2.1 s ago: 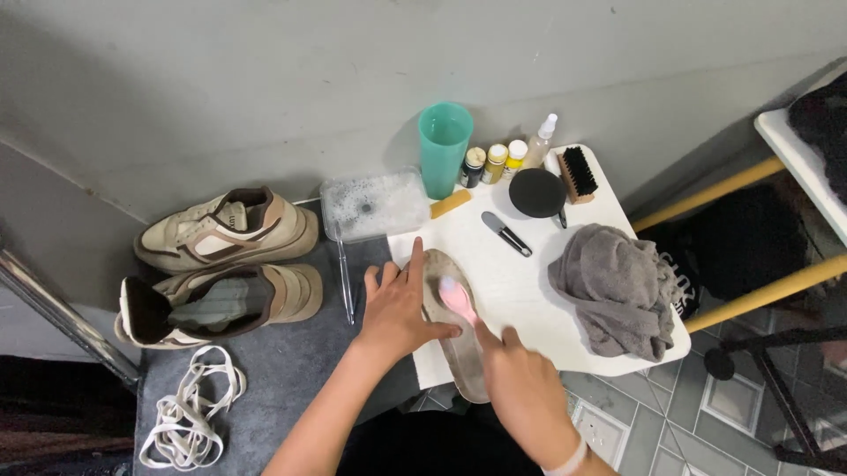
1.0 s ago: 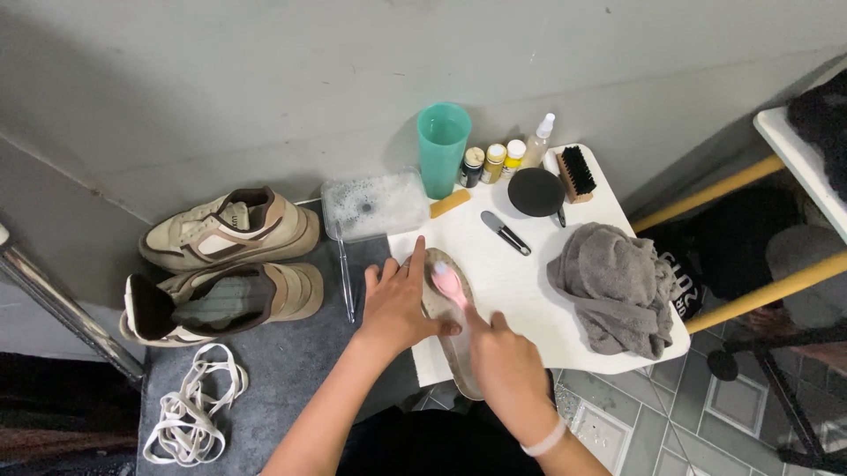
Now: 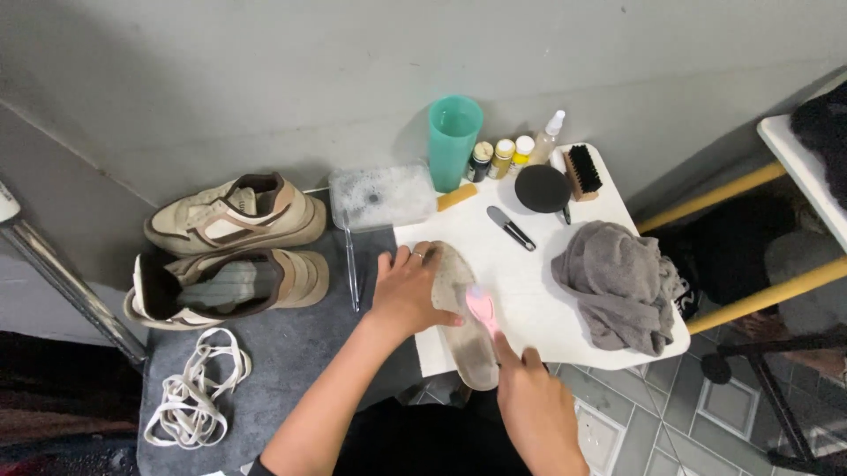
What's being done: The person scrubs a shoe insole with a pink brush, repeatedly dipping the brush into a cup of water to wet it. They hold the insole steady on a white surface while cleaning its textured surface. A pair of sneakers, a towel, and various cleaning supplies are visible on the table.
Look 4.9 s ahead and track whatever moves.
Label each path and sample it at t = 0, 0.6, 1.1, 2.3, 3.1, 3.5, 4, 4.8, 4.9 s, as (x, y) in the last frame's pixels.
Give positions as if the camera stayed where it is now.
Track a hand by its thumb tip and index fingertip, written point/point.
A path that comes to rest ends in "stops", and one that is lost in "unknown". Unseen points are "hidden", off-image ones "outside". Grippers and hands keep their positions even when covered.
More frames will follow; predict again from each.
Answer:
pink scrub brush: (490, 325) (485, 312) (489, 326) (486, 319) (472, 274) (484, 307) (492, 334) (465, 277) (470, 279)
right hand: (506, 375)/(505, 335) (503, 361)/(496, 320) (506, 377)/(505, 337) (507, 371)/(502, 330) (488, 324)/(483, 280) (506, 357)/(496, 316) (511, 381)/(507, 344) (479, 322)/(476, 283) (484, 315)/(480, 287)

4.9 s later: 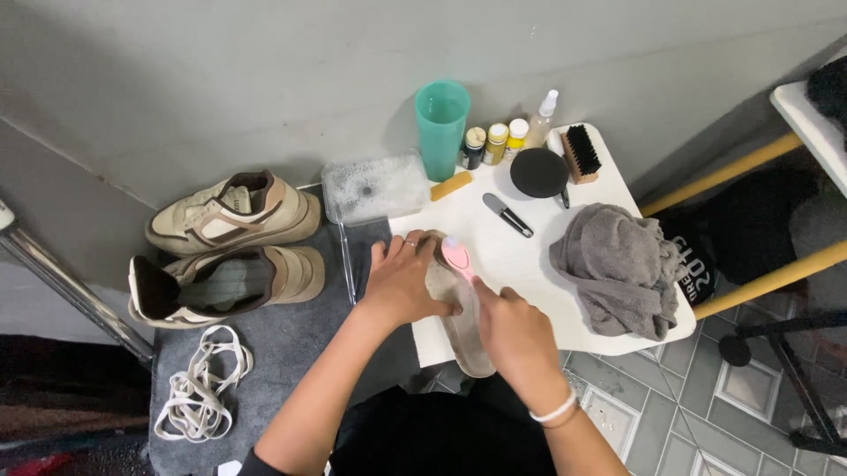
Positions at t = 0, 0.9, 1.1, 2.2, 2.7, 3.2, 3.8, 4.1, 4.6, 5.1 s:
pink scrub brush: (468, 274) (472, 280) (463, 254) (471, 279) (490, 264) (500, 287) (479, 280) (463, 259) (476, 276) (481, 287)
beige shoe insole: (459, 304) (456, 307) (454, 304) (457, 307) (455, 306) (455, 329) stops
left hand: (454, 315)/(431, 242) (463, 311)/(439, 290) (460, 318)/(439, 282) (468, 311)/(436, 286) (470, 312)/(437, 288) (476, 320)/(444, 280) (473, 317)/(454, 288) (464, 319)/(452, 288) (474, 313)/(454, 288) (476, 312)/(454, 283)
right hand: (483, 310)/(479, 282) (491, 306)/(488, 289) (481, 277)/(471, 263) (489, 305)/(485, 284) (507, 293)/(501, 274) (523, 321)/(515, 299) (501, 315)/(493, 287) (482, 294)/(474, 265) (495, 310)/(488, 285) (503, 319)/(496, 298)

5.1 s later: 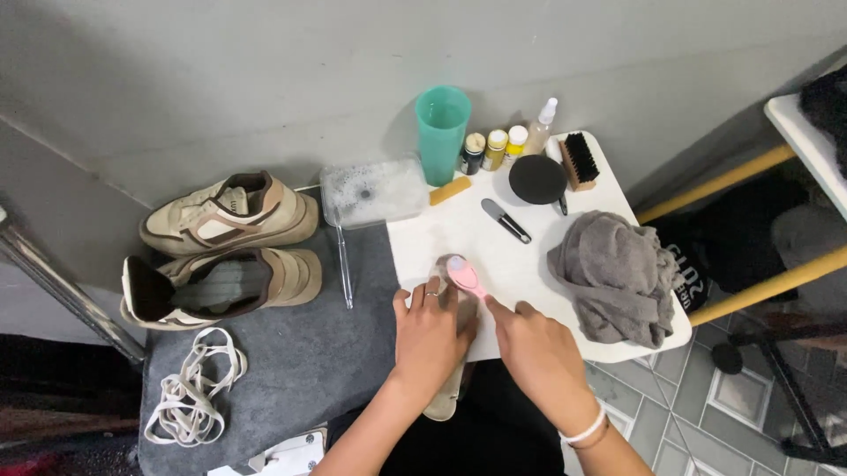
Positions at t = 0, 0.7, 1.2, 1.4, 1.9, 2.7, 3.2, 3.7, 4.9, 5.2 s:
pink scrub brush: (478, 291) (467, 275) (477, 288) (473, 287) (469, 271) (489, 302) (487, 292) (486, 288) (474, 290) (463, 273)
right hand: (500, 323)/(493, 302) (484, 306)/(479, 284) (498, 320)/(488, 297) (493, 317)/(488, 298) (486, 304)/(478, 282) (509, 334)/(500, 317) (504, 324)/(498, 304) (502, 323)/(498, 296) (496, 322)/(490, 300) (481, 304)/(473, 281)

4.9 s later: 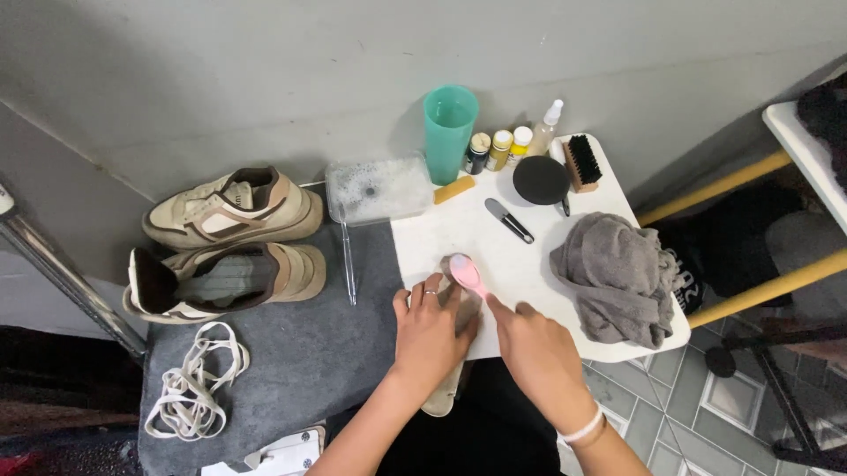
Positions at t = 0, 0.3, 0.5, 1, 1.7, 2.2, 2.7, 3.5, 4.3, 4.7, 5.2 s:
pink scrub brush: (479, 290) (468, 273) (472, 284) (464, 275) (473, 281) (480, 288) (468, 271) (482, 269) (505, 277) (501, 277) (497, 280)
right hand: (500, 322)/(494, 300) (485, 304)/(478, 281) (490, 316)/(482, 292) (481, 307)/(473, 280) (490, 313)/(484, 288) (498, 324)/(492, 297) (488, 296)/(472, 280) (511, 283)/(490, 276) (538, 295)/(518, 289) (534, 294)/(513, 287) (529, 299)/(509, 290)

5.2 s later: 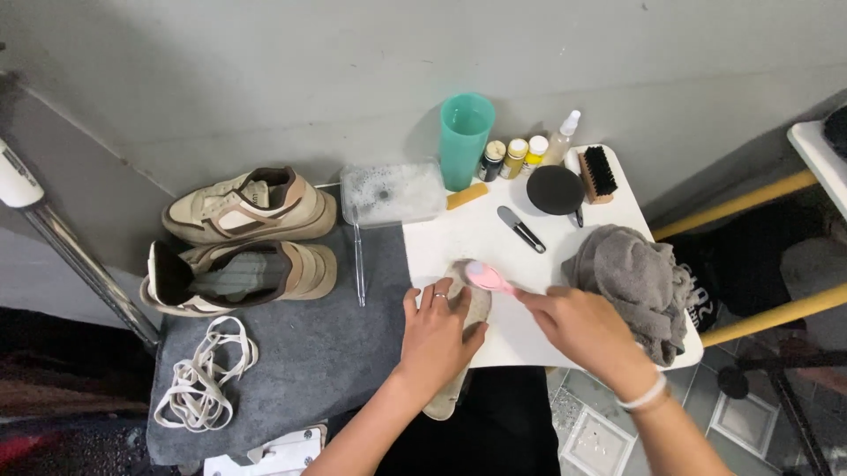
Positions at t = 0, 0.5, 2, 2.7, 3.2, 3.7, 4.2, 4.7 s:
pink scrub brush: (507, 288) (489, 286) (496, 309) (492, 287) (484, 293) (488, 297) (487, 289) (485, 280)
left hand: (483, 326)/(467, 292) (481, 331)/(463, 296) (483, 326)/(465, 287) (487, 325)/(447, 270) (487, 327)/(442, 266) stops
right hand: (538, 309)/(518, 299) (516, 313)/(502, 286) (514, 345)/(509, 319) (504, 329)/(504, 296) (499, 329)/(497, 301) (505, 331)/(500, 305) (508, 320)/(492, 297) (500, 316)/(495, 285)

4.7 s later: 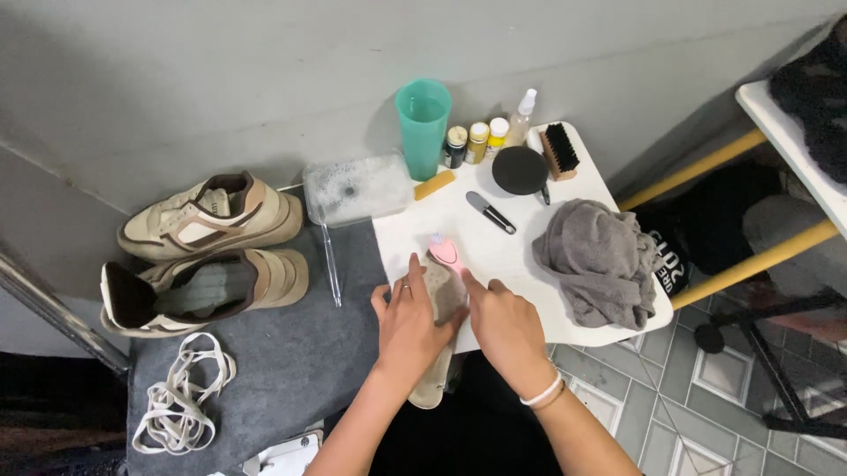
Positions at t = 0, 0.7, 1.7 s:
pink scrub brush: (458, 268) (484, 302) (515, 81)
left hand: (464, 313)/(412, 257) (465, 312)/(415, 258) (469, 310)/(428, 265)
right hand: (475, 302)/(469, 272) (504, 337)/(497, 310) (534, 91)/(527, 69)

